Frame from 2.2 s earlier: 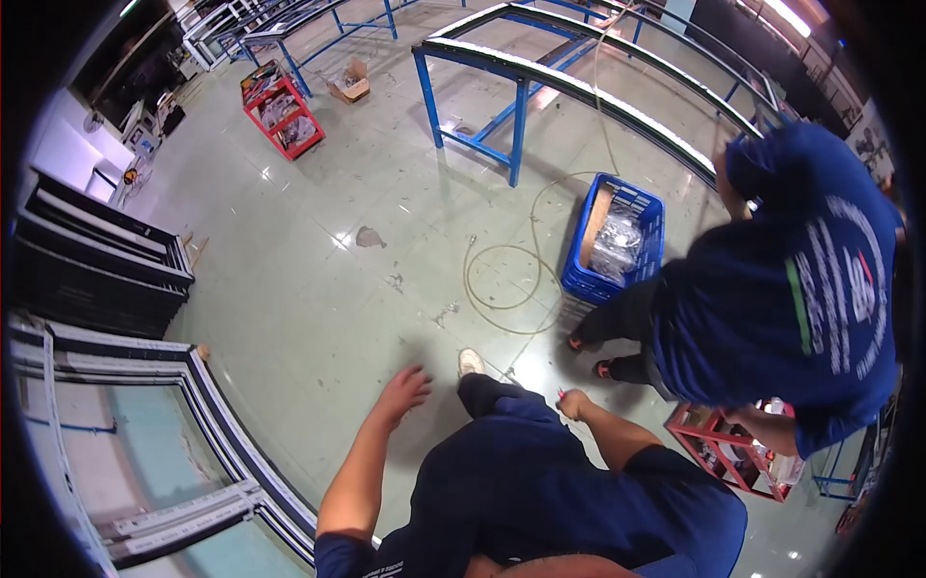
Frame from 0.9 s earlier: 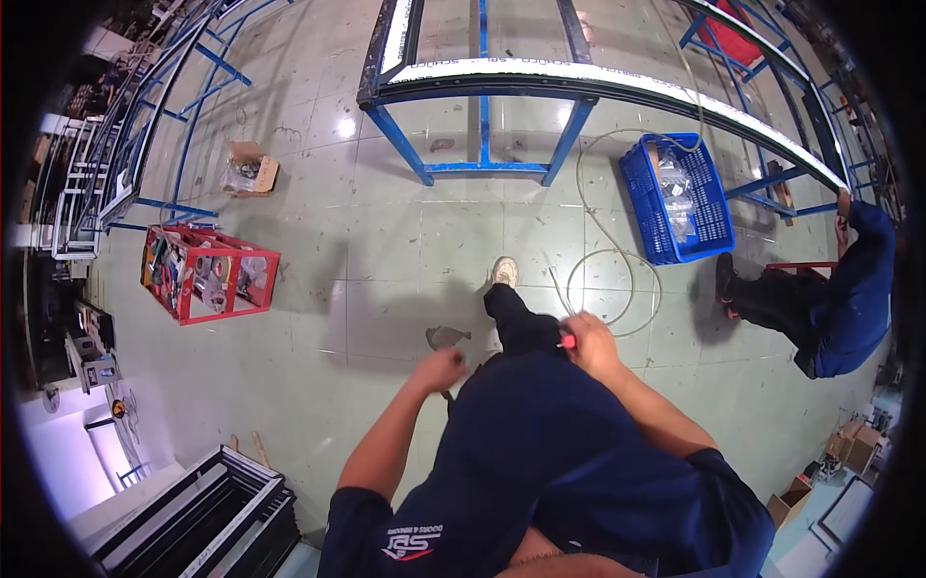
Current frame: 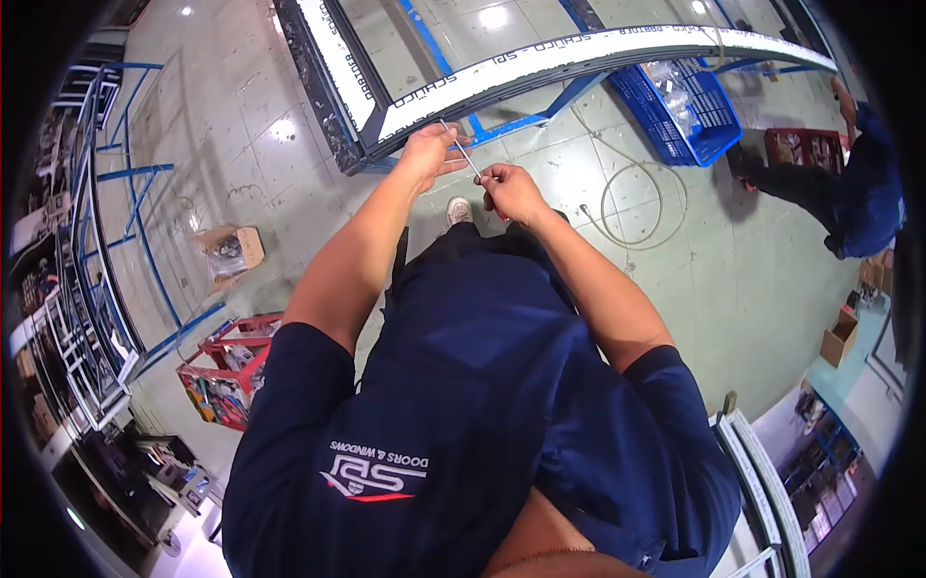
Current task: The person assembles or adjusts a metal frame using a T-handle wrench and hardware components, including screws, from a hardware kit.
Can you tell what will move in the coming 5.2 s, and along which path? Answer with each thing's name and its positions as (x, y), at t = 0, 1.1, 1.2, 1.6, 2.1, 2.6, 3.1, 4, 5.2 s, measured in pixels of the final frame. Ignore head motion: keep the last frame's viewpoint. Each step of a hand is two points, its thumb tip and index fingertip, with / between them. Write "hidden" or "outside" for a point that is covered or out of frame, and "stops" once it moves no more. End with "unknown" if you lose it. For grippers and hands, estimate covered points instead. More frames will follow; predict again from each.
right hand: (482, 180)/(478, 185) (468, 179)/(469, 186) (486, 166)/(466, 176) (474, 203)/(495, 193) (471, 194)/(472, 201) (473, 177)/(476, 181) stops

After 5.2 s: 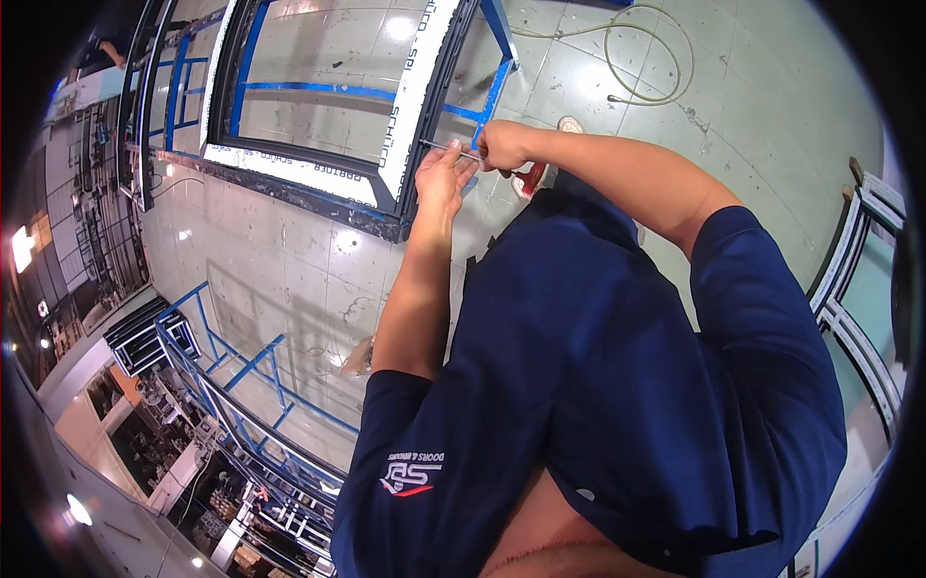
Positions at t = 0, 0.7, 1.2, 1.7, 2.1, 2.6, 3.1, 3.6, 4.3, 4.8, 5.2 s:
red T-handle hex wrench: (499, 166) (494, 169) (494, 164) (492, 166) (490, 167) (561, 173) (681, 216) (552, 92) (553, 93) (547, 107) (496, 131)
left hand: (453, 146)/(457, 142) (449, 150)/(456, 140) (428, 138)/(438, 134) (418, 141)/(431, 135) (423, 142)/(435, 136) (468, 179)/(476, 179) (574, 269)/(569, 265) (386, 137)/(379, 135) (360, 126)/(348, 133) (376, 125)/(363, 128) (379, 128)/(365, 127)
right hand: (484, 167)/(492, 165) (490, 169)/(498, 165) (488, 168)/(498, 169) (477, 167)/(486, 167) (480, 170)/(486, 164) (576, 181)/(575, 172) (691, 231)/(693, 231) (569, 104)/(557, 102) (546, 102)/(535, 101) (525, 105)/(517, 102) (469, 138)/(464, 136)

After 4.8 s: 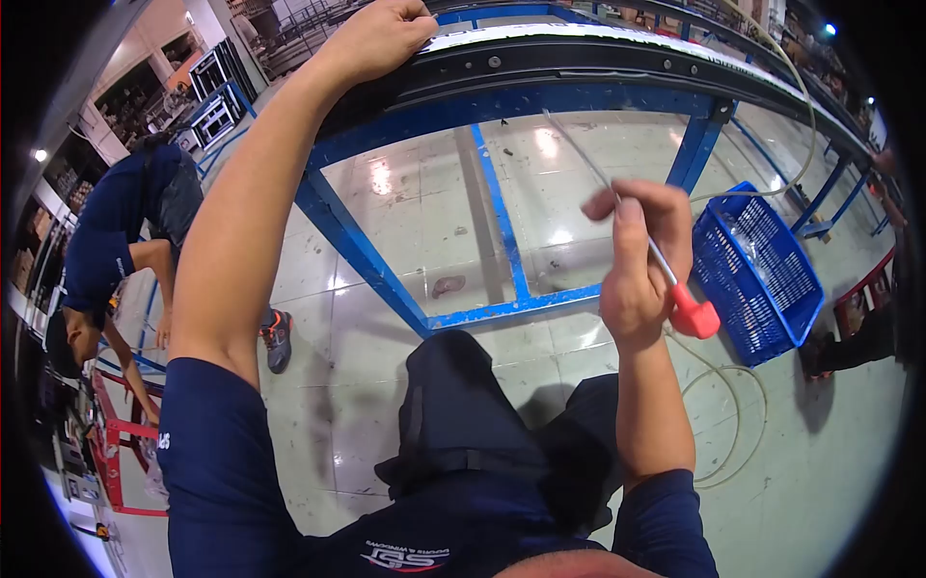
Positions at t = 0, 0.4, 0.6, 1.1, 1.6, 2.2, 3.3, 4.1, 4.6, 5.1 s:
red T-handle hex wrench: (654, 253) (534, 170) (529, 175) (450, 202) (589, 181) (602, 150) (574, 211) (537, 413) (522, 406) (613, 301)
left hand: (432, 18)/(423, 26) (428, 20)/(425, 27) (430, 20)/(426, 25) (428, 18)/(425, 23) (427, 24)/(424, 30) (424, 23)/(425, 27) (426, 13)/(416, 31) (423, 7)/(432, 16) outside/(408, 24) (435, 10)/(414, 27)
right hand: (627, 203)/(620, 184) (483, 124)/(482, 111) (484, 130)/(481, 116) (444, 134)/(430, 124) (544, 119)/(543, 111) (539, 95)/(535, 87) (540, 150)/(535, 135) (522, 397)/(522, 395) (502, 400)/(504, 402) (586, 243)/(557, 223)

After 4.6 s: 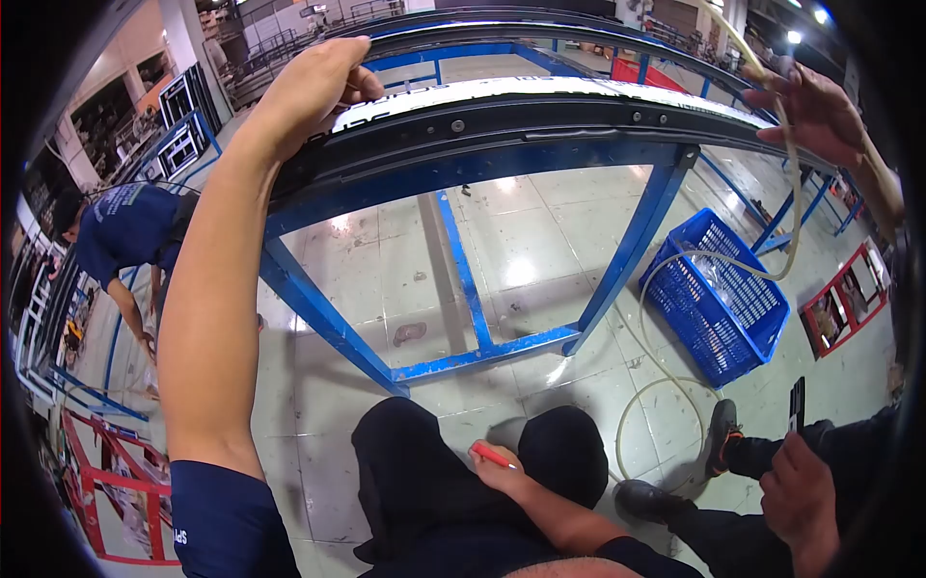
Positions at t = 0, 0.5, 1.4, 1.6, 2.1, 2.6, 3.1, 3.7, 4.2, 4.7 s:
red T-handle hex wrench: (492, 455) (582, 387) (558, 247) (556, 243) (540, 237) (565, 251) (564, 260) (567, 258) (557, 246) (566, 230)
left hand: (366, 47)/(369, 77) (398, 64)/(375, 82) (394, 80)/(374, 75) (453, 140)/(445, 122) (481, 139)/(468, 140) (472, 216)/(442, 221) (496, 148)/(470, 171) (494, 158)/(467, 182) (480, 164)/(449, 177) (483, 162)/(473, 165)
right hand: (472, 450)/(474, 451) (554, 332)/(524, 310) (521, 189)/(493, 178) (515, 178)/(490, 170) (606, 296)/(635, 244) (574, 301)/(552, 224) (637, 265)/(544, 213) (594, 305)/(549, 271) (512, 278)/(558, 233) (510, 199)/(535, 183)

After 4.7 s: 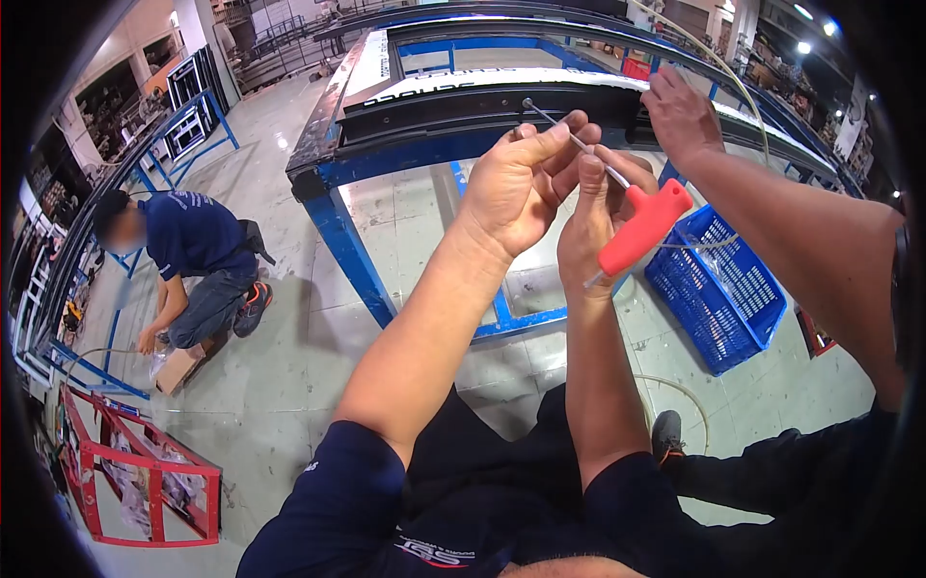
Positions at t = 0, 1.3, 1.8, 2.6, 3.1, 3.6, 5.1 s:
red T-handle hex wrench: (622, 184) (611, 198) (611, 208) (632, 203) (613, 203) (606, 206) (617, 185)
left hand: (559, 129)/(553, 130) (547, 117)/(562, 122) (544, 122)/(560, 122) (517, 127)/(492, 107) (520, 98)/(552, 86) (521, 99)/(543, 98) (515, 98)/(541, 92)
right hand: (586, 155)/(601, 147) (583, 161)/(584, 135) (580, 161)/(575, 134) (584, 151)/(589, 158) (574, 163)/(578, 148) (569, 148)/(584, 147) (576, 151)/(621, 121)

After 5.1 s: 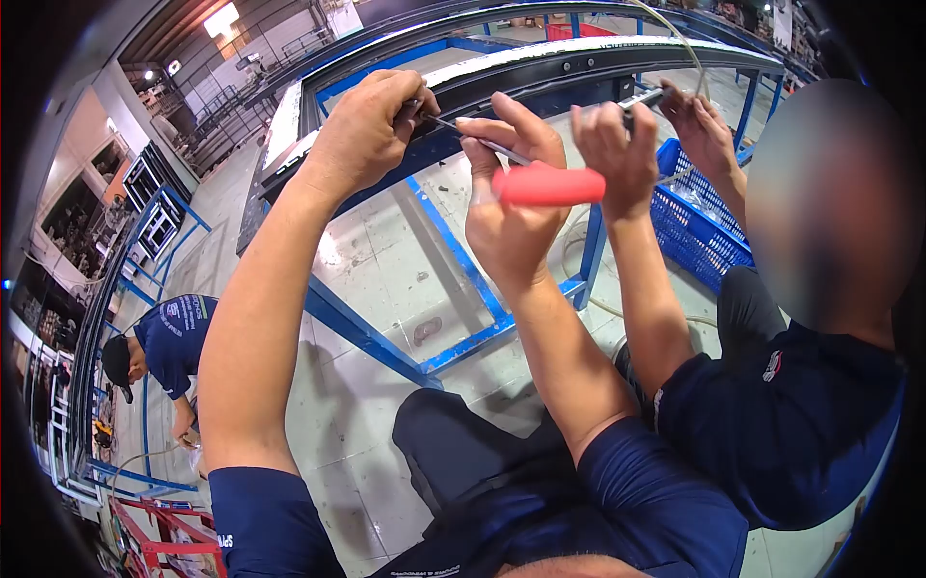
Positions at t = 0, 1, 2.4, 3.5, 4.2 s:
red T-handle hex wrench: (521, 163) (531, 161) (537, 172) (510, 163) (560, 275)
left hand: (408, 115)/(429, 99) (410, 113)/(427, 107) (414, 121)/(430, 105) (418, 121)/(414, 110) (361, 83)/(346, 90)
right hand: (470, 147)/(498, 99) (482, 141)/(482, 134) (484, 139)/(484, 129) (480, 153)/(480, 145) (504, 243)/(509, 232)

